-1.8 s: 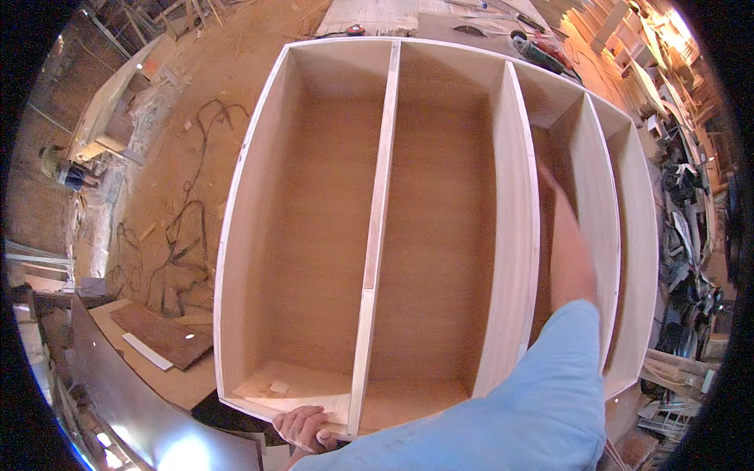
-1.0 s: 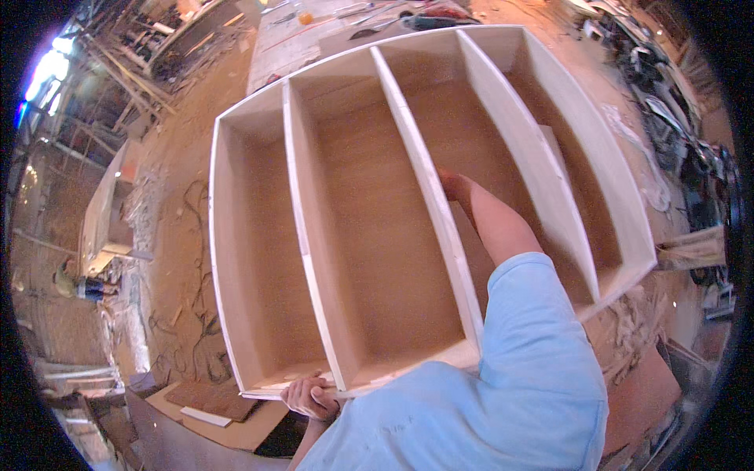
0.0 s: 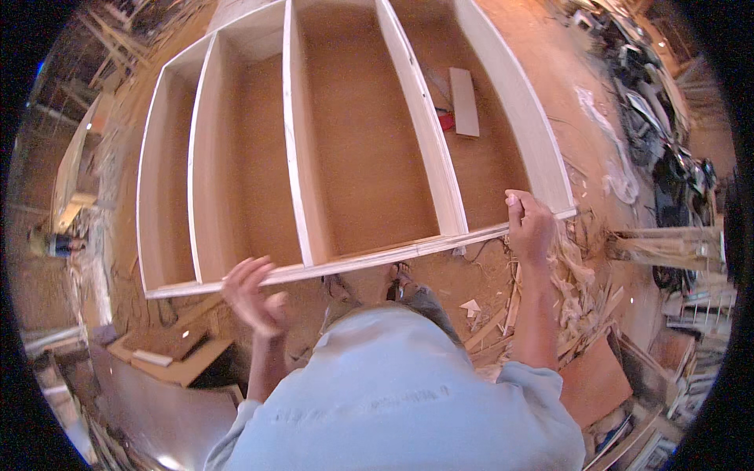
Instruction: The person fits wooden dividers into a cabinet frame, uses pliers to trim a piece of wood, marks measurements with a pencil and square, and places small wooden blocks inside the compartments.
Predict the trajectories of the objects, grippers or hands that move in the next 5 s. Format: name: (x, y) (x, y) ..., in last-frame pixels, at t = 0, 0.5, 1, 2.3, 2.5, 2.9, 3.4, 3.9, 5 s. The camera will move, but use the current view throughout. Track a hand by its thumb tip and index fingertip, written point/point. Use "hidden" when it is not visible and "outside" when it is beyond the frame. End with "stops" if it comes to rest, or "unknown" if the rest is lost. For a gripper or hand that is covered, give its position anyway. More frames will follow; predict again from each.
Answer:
left hand: (286, 293)/(266, 265) (408, 270)/(393, 246) (393, 272)/(394, 260) (428, 278)/(407, 267) (402, 291)/(384, 286) (342, 312)/(329, 304) (294, 396)/(297, 398) (273, 363)/(279, 364) (145, 290)/(145, 291)
right hand: (515, 196)/(514, 193) (515, 197)/(511, 196) (523, 214)/(518, 219) (526, 213)/(520, 216) (526, 210)/(520, 213) (537, 193)/(533, 189) (406, 284)/(413, 277) (251, 335)/(262, 324) (224, 312)/(236, 313)

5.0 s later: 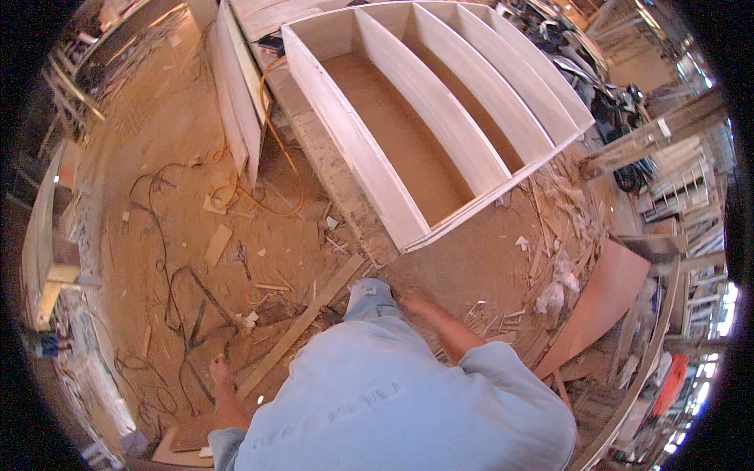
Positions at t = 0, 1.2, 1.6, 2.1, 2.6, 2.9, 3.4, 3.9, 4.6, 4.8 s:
try square with red handle and steel blade: hidden hidden hidden (517, 86) (517, 86) (517, 86) (509, 68) (502, 51) (631, 108) (624, 130)
blue and red pencil: hidden hidden hidden (519, 86) hidden hidden hidden hidden hidden (623, 131)
left hand: (222, 351)/(220, 354) (451, 238)/(444, 224) (447, 248)/(437, 229) (488, 228)/(484, 224) (561, 149)/(551, 142) (569, 157)/(561, 154) (559, 159)/(552, 163) (558, 167)/(551, 169) (617, 139)/(618, 119) (609, 165)/(605, 152)
right hand: (392, 300)/(397, 298) (549, 267)/(546, 270) (582, 208)/(578, 209) (608, 110)/(607, 109) (513, 88)/(508, 87) (487, 81)/(485, 80) (476, 82)/(475, 80) (480, 54)/(477, 52) (613, 84)/(609, 77) (615, 129)/(608, 127)

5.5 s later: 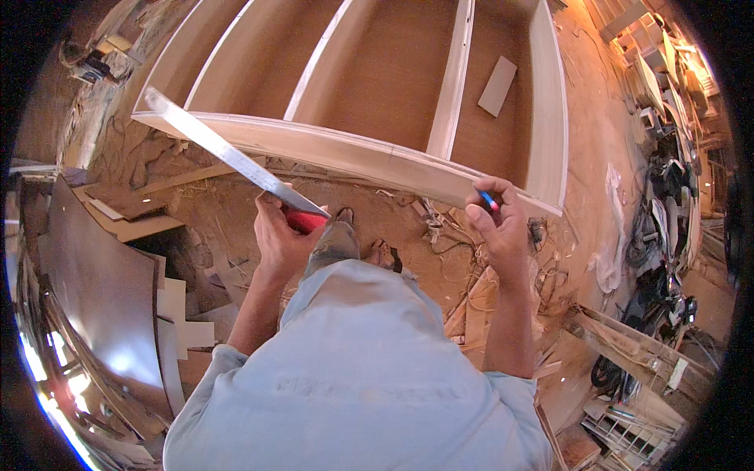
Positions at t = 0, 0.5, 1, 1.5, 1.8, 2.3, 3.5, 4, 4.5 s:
try square with red handle and steel blade: (253, 173) (243, 152) (221, 135) (215, 135) (215, 136) (216, 136) (210, 141) (212, 140) (175, 160)
blue and red pencil: (489, 201) (477, 163) (465, 163) (464, 164) (464, 163) (465, 168) (465, 168) (462, 174) (335, 131)
left hand: (325, 210)/(289, 189) (309, 181)/(273, 159) (286, 149)/(253, 128) (280, 149)/(240, 131) (281, 149)/(239, 133) (281, 150)/(243, 129) (275, 153)/(237, 131) (280, 160)/(243, 135) (252, 186)/(208, 166)
right hand: (475, 202)/(480, 186) (465, 167)/(465, 165) (460, 171)/(465, 171) (458, 173)/(462, 172) (458, 174)/(462, 172) (456, 179)/(460, 176) (456, 180)/(461, 179) (457, 184)/(461, 183) (343, 143)/(346, 139)

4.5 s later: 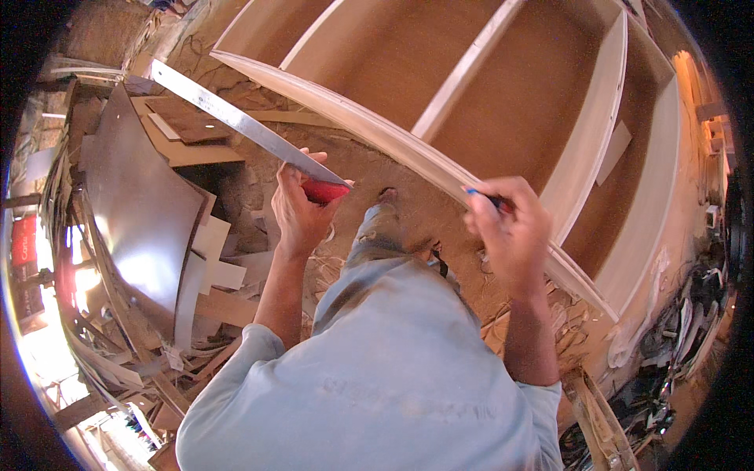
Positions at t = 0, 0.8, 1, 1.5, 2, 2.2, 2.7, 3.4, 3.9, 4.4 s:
try square with red handle and steel blade: (265, 138) (223, 86) (225, 89) (222, 93) (220, 96) (219, 96) (217, 99) (222, 66) (234, 62) (232, 64)
blue and red pencil: (485, 198) (445, 160) (444, 160) (446, 156) (443, 164) (442, 164) (450, 156) (311, 87) stops
left hand: (350, 187)/(304, 152) (283, 116)/(248, 89) (283, 120)/(250, 93) (281, 124)/(246, 98) (281, 126)/(245, 100) (279, 126)/(243, 100) (278, 126)/(242, 103) (265, 105)/(240, 79) (264, 101)/(241, 72) (266, 98)/(241, 71)
right hand: (478, 199)/(481, 193) (438, 155)/(444, 156) (436, 154)/(442, 155) (438, 152)/(444, 152) (436, 159)/(442, 158) (435, 160)/(441, 159) (439, 151)/(446, 153) (304, 87)/(311, 86) (300, 81)/(308, 81) (301, 82)/(309, 80)

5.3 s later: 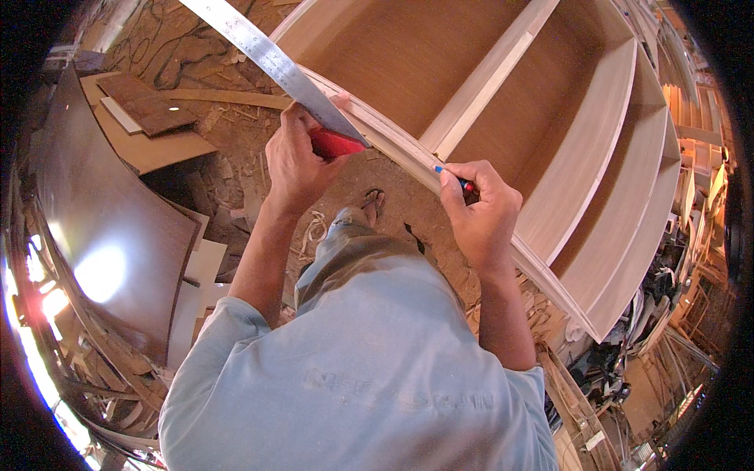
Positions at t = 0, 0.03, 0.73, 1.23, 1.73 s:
try square with red handle and steel blade: (290, 78) (290, 77) (289, 74) (262, 86) (186, 250)
blue and red pencil: (455, 179) (455, 179) (455, 178) (455, 183) (428, 267)
left hand: (353, 146)/(325, 99) (354, 146)/(325, 99) (349, 144)/(314, 99) (341, 156)/(305, 110) (224, 250)/(217, 168)
right hand: (446, 173)/(453, 172) (446, 174)/(452, 173) (447, 174)/(451, 171) (448, 179)/(450, 175) (424, 273)/(425, 266)

